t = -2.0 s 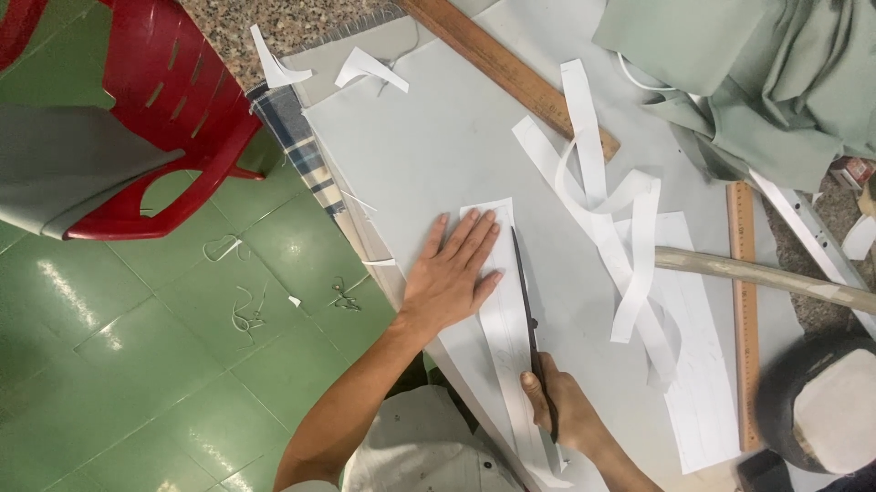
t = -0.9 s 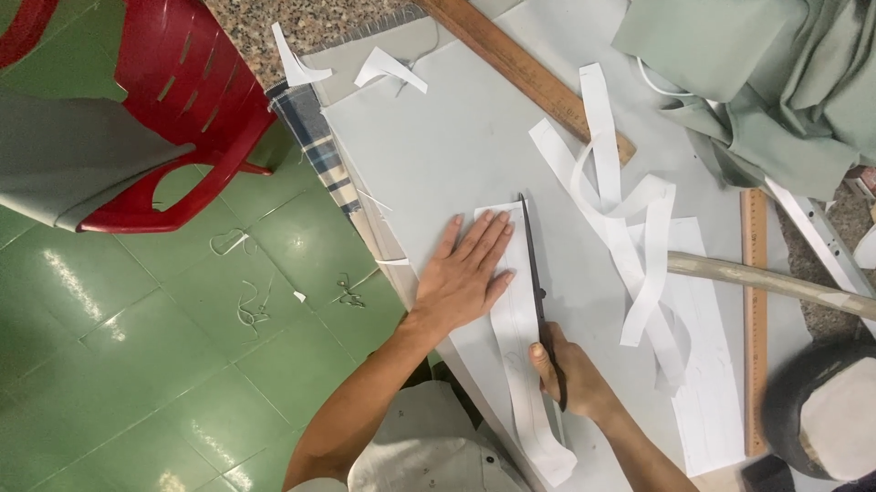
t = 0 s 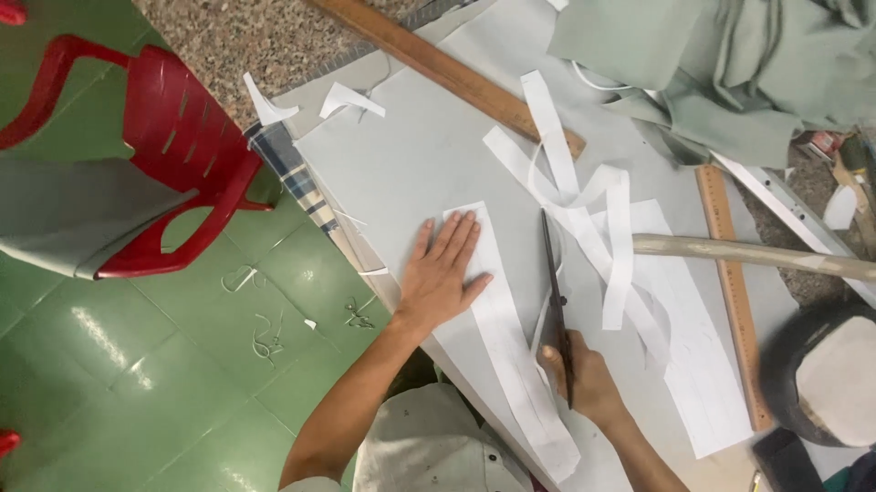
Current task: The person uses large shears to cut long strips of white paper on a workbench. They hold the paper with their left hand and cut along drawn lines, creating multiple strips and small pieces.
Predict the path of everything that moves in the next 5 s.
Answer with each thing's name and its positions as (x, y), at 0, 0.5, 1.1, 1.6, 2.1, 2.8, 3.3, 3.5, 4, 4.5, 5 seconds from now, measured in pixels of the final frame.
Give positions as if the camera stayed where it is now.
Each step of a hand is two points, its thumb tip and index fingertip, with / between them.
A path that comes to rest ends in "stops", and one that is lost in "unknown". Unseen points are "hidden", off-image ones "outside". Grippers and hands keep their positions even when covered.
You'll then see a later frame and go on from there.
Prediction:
large black shears: (557, 305) (633, 395) (644, 436) outside outside outside outside outside outside outside outside
white paper strip with tapered end: (504, 335) (523, 313) outside outside (584, 438) (561, 411) (554, 393) (551, 386) (542, 370) (536, 354) (537, 354)
thin white paper trimming: (543, 307) (569, 279) (317, 469) (344, 354) stops
left hand: (491, 275)/(478, 223) (561, 301)/(547, 289) (369, 478)/(337, 487) outside/(576, 450) (566, 480)/(572, 479) (568, 476)/(572, 478) (571, 476)/(573, 480) (571, 476)/(573, 481) (569, 475)/(572, 481) (571, 480)/(575, 486) (551, 448)/(537, 424)
right hand: (548, 349)/(555, 353) (608, 435)/(618, 426) (626, 478)/(628, 458) outside outside outside outside outside outside outside outside

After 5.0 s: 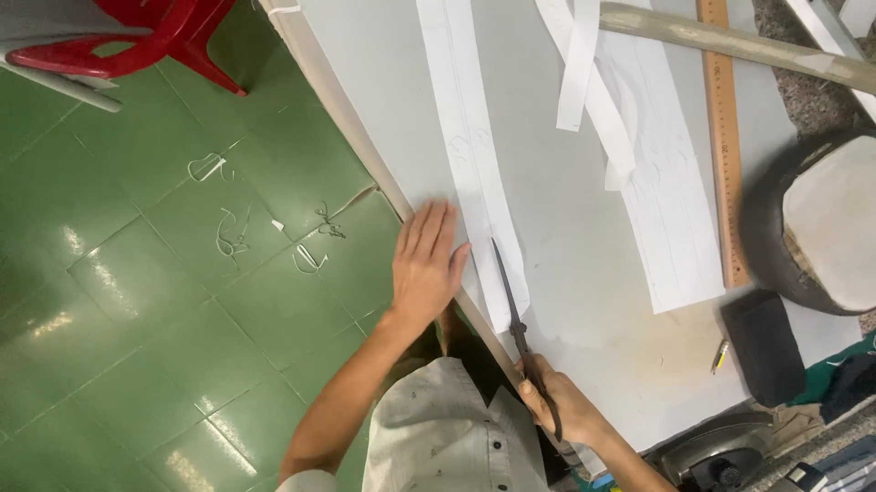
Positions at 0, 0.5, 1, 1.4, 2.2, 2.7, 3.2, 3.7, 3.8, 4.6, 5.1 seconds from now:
large black shears: (517, 332) (517, 329) (520, 327) (504, 292) (497, 262) (492, 250) (480, 209) (469, 179) (471, 181) (468, 167) (459, 124)
white paper strip with tapered end: (474, 164) (474, 164) (474, 164) (474, 164) (467, 137) (464, 136) (464, 136) (464, 136) (464, 136) (470, 158) (486, 156)
left hand: (467, 241)/(453, 208) (477, 229)/(465, 185) (477, 228)/(465, 184) (477, 227)/(465, 184) (453, 155)/(438, 105) (454, 148)/(444, 98) (450, 146)/(444, 100) (436, 127)/(423, 81) (426, 95)/(410, 45) (429, 28)/outside (422, 4)/outside
right hand: (519, 383)/(512, 374) (518, 380)/(511, 369) (519, 375)/(515, 373) (499, 339)/(499, 337) (492, 306)/(493, 312) (485, 290)/(488, 307) (470, 244)/(477, 265) (462, 213)/(465, 235) (464, 218)/(466, 237) (457, 196)/(462, 226) (442, 150)/(452, 181)

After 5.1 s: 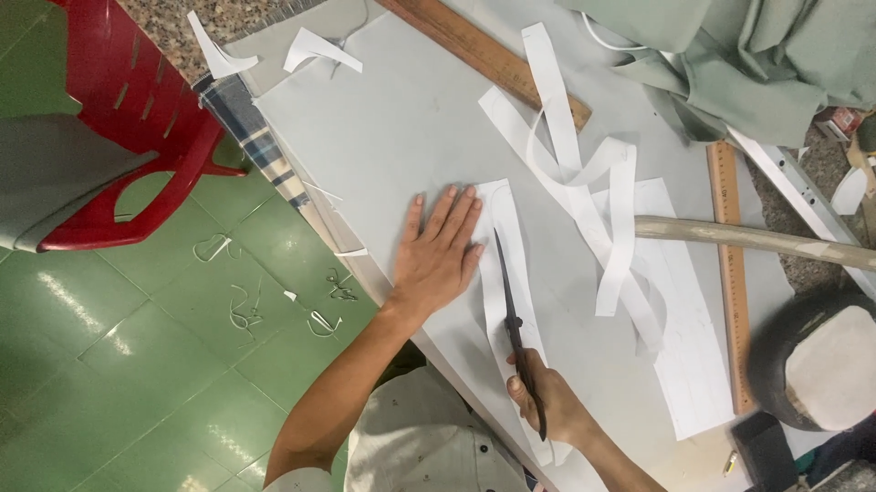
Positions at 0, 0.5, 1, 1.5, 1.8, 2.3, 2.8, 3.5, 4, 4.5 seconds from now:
large black shears: (513, 327) (516, 327) (509, 288) (512, 286) (516, 285) (541, 299) (629, 420) outside outside (642, 473)
white paper strip with tapered end: (519, 323) (519, 323) (519, 323) (519, 323) (519, 323) (519, 323) (519, 323) (553, 341) (647, 464) (566, 386)
long narrow white paper strip: hidden hidden hidden hidden (494, 323) (502, 329) (499, 291) (528, 343) stops
left hand: (482, 246)/(479, 199) (487, 248)/(478, 198) (486, 245)/(475, 191) (486, 245)/(476, 192) (485, 245)/(474, 191) (495, 258)/(472, 192) (452, 157)/(433, 112) (609, 469)/(601, 456) (739, 390)/(733, 365) (517, 222)/(513, 209)
right hand: (510, 377)/(508, 370) (514, 375)/(514, 379) (501, 339)/(503, 335) (508, 330)/(513, 338) (515, 330)/(521, 339) (534, 348)/(530, 349) (606, 464)/(602, 450) outside outside outside/(600, 489)

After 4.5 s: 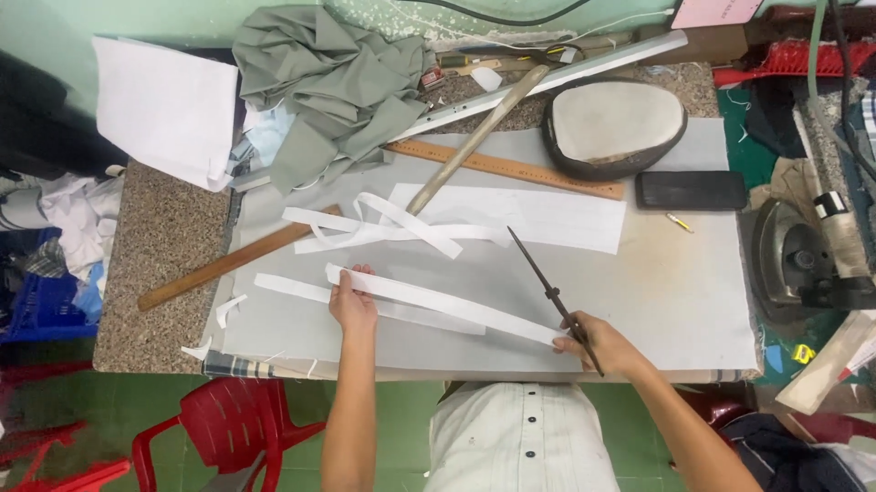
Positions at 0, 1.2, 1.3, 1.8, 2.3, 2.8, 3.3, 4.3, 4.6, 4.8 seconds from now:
large black shears: (554, 295) (634, 332) (637, 341) (605, 350) (643, 374) (622, 365) (625, 363) (593, 346) stops
white paper strip with tapered end: (449, 305) (433, 295) (433, 295) (433, 295) (476, 314) (476, 314) (476, 313) (469, 306) stops
left hand: (343, 271)/(346, 268) (554, 341)/(517, 333) (564, 351)/(532, 339) (565, 356)/(569, 349) (561, 352)/(577, 359) (562, 350)/(575, 357) (563, 351)/(575, 354) (564, 351)/(579, 363) (506, 328)/(480, 320) (506, 327)/(479, 315)
right hand: (552, 345)/(560, 333) (666, 365)/(671, 368) (673, 370)/(677, 375) (632, 383)/(642, 382) (681, 401)/(650, 383) (655, 395)/(650, 396) (656, 393)/(659, 393) (621, 375)/(626, 374) stops

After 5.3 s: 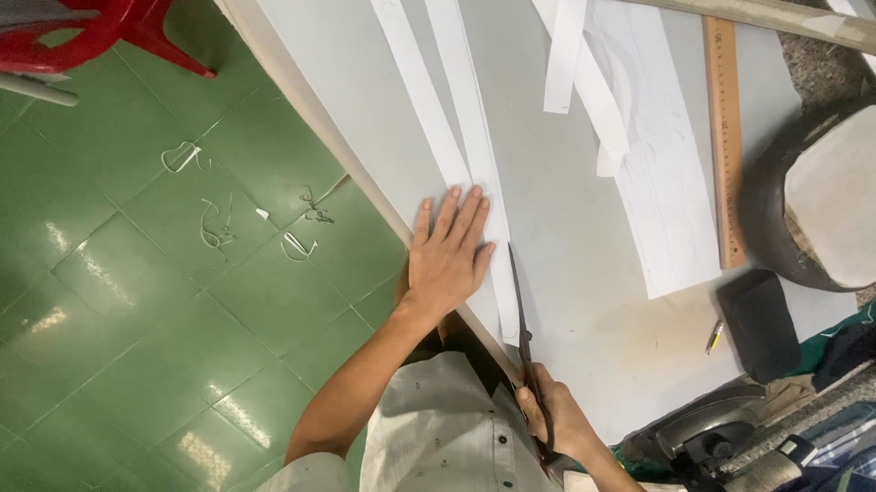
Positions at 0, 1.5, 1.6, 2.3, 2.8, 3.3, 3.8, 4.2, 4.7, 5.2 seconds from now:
large black shears: (524, 340) (514, 268) (512, 264) (505, 225) (505, 215) (497, 183) (494, 170) (496, 166) (488, 124) (487, 114)
white paper strip with tapered end: (483, 171) (483, 164) (483, 162) (483, 162) (483, 162) (474, 144) (467, 116) stops
left hand: (494, 242)/(487, 197) (476, 151)/(467, 98) (476, 151)/(467, 98) (474, 150)/(467, 97) (472, 150)/(468, 101) (447, 44)/outside (448, 38)/outside stops
right hand: (518, 387)/(520, 391) (511, 316)/(505, 314) (507, 309)/(507, 312) (497, 271)/(502, 281) (497, 262)/(504, 274) (489, 226)/(492, 243) (483, 213)/(492, 226) (484, 207)/(496, 229) (474, 165)/(488, 187) (473, 151)/(484, 171)

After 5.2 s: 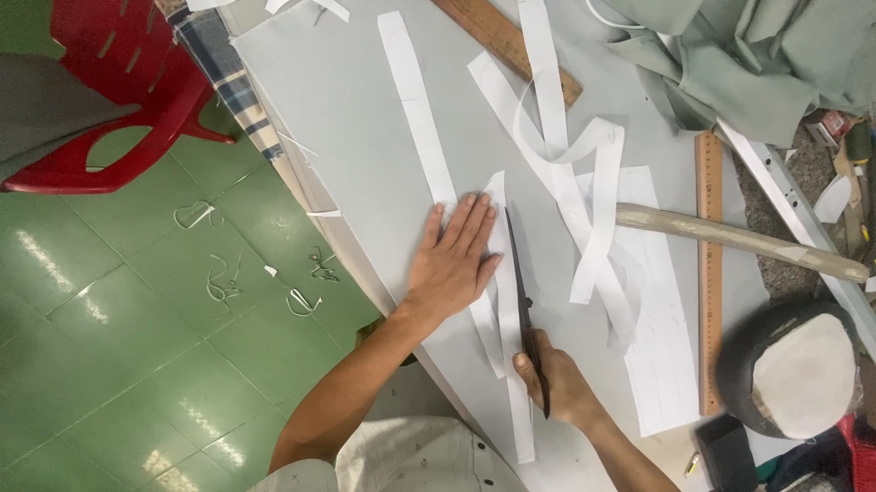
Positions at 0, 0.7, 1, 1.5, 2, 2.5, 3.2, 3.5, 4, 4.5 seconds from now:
large black shears: (524, 306) (528, 292) (523, 276) (566, 329) (629, 422) (663, 456) outside outside outside outside
white paper strip with tapered end: (509, 312) (509, 312) (509, 312) (519, 337) (501, 295) (517, 290) (609, 429) outside outside outside
thin white paper trimming: hidden hidden hidden (549, 271) (549, 271) (584, 435) outside stops
left hand: (500, 258)/(495, 208) (501, 258)/(495, 206) (504, 260)/(493, 210) (510, 266)/(493, 207) (532, 334)/(529, 330) (546, 405)/(544, 383) (498, 205)/(546, 143) outside outside outside
right hand: (516, 353)/(518, 346) (528, 340)/(529, 339) (514, 315)/(523, 317) (547, 376)/(555, 376) (593, 456)/(600, 447) (597, 474)/(624, 458) outside outside outside outside

